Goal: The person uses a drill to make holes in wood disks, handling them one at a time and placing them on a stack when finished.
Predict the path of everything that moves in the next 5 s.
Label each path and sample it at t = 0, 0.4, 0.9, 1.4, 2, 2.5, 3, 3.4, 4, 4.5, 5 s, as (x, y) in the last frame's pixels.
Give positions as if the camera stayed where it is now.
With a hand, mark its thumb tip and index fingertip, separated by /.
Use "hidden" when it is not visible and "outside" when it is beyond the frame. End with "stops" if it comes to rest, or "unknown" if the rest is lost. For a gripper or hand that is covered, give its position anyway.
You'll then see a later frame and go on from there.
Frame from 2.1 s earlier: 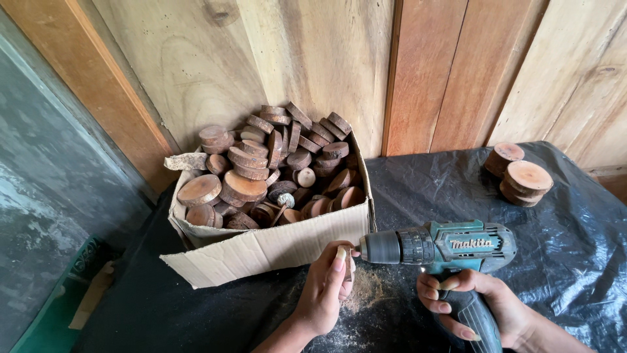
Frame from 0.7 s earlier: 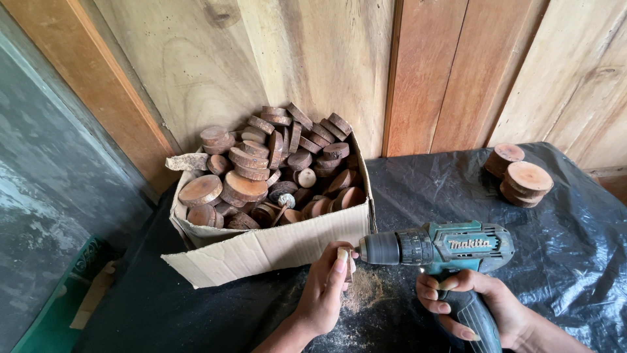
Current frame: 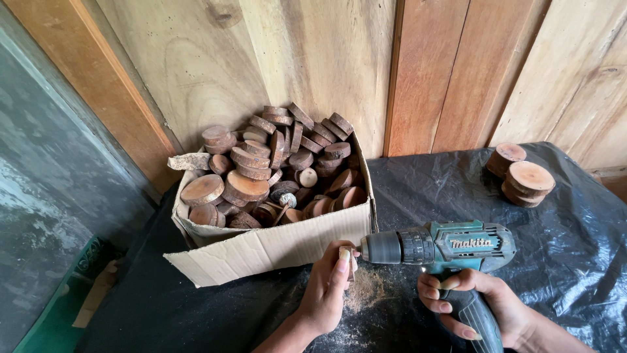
left hand: (344, 256)/(361, 260) (344, 256)/(362, 259) (344, 257)/(361, 260) (345, 258)/(362, 261) (347, 259)/(363, 262) (347, 260)/(363, 263) (351, 262)/(363, 265) (347, 259)/(359, 261) (356, 263)/(364, 263) (346, 258)/(358, 261) (347, 257)/(361, 260)

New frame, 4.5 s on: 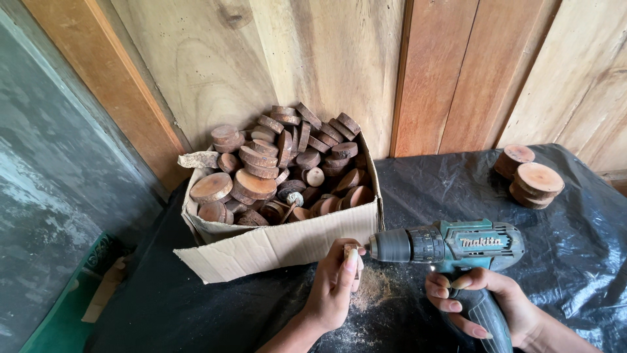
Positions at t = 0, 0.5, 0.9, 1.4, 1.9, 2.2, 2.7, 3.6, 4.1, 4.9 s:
teal Makita cordless drill: (467, 260) (466, 259) (468, 258) (468, 259) (485, 252) (488, 243) (472, 247) (465, 254) stops
small wood disk: (352, 260) (355, 261) (350, 258) (354, 259) (343, 252) (343, 252) (346, 256) (352, 259) (357, 266) (361, 270)
left hand: (354, 257)/(366, 259) (354, 255)/(369, 259) (348, 252)/(365, 257) (349, 254)/(368, 255) (363, 258)/(342, 238) (363, 256)/(343, 231) (367, 259)/(346, 235) (375, 262)/(349, 244) (381, 268)/(354, 250) (394, 285)/(357, 252)
right hand: (462, 284)/(449, 288) (458, 285)/(446, 289) (461, 284)/(448, 287) (458, 283)/(447, 288) (479, 268)/(454, 270) (482, 246)/(458, 242) (460, 248)/(445, 252) (469, 270)/(448, 275) (458, 287)/(467, 285) (387, 249)/(394, 254)

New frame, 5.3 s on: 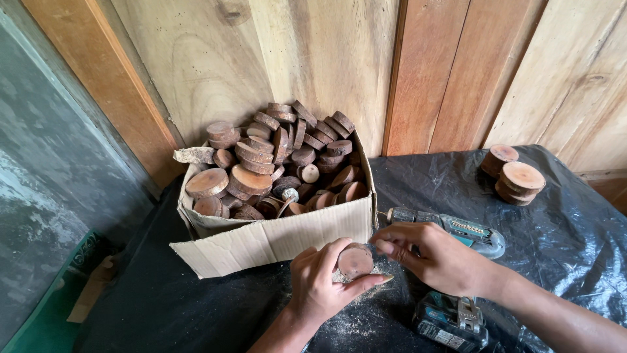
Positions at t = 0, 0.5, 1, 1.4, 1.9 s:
small wood disk: (355, 261) (361, 259) (367, 250) (442, 195) (521, 132)
left hand: (386, 280)/(350, 243) (345, 243)/(388, 292) (346, 242)/(359, 281) (332, 231)/(357, 254) (310, 233)/(336, 259)
right hand: (377, 250)/(368, 250) (361, 289)/(355, 238) (368, 275)/(366, 228) (449, 209)/(437, 176) (515, 135)/(534, 116)

